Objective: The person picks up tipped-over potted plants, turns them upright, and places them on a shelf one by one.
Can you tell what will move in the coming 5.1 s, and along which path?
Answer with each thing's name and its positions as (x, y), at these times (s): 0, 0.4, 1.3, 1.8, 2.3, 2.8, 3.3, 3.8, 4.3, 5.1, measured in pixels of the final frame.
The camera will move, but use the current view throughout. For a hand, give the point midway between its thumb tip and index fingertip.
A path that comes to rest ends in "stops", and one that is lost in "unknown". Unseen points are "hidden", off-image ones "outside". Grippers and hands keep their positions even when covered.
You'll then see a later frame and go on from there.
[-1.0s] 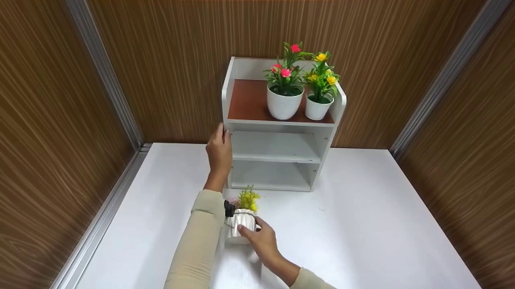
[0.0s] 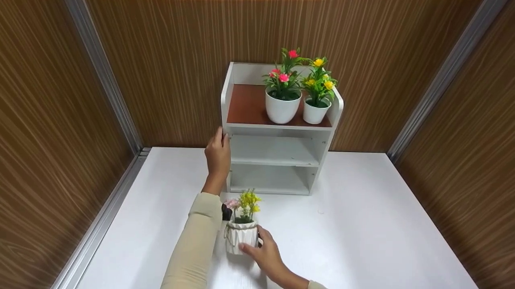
ribbed white pot with pink and yellow flowers: (242, 226) (246, 227) (250, 223) (253, 222) (255, 225) (255, 227) (255, 228) (256, 227) (260, 222) (270, 192)
right hand: (252, 231) (257, 232) (260, 231) (262, 228) (263, 232) (264, 233) (265, 229) (265, 229) (268, 222) (275, 195)

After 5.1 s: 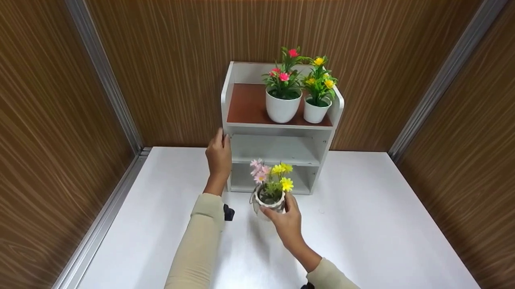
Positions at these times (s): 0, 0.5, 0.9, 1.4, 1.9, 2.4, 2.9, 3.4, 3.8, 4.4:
ribbed white pot with pink and yellow flowers: (270, 191) (269, 167) (262, 146) (256, 118) (253, 106) (250, 98) (249, 95) (249, 93) stops
right hand: (275, 194) (272, 172) (263, 153) (258, 125) (257, 114) (254, 105) (253, 101) (252, 98) stops

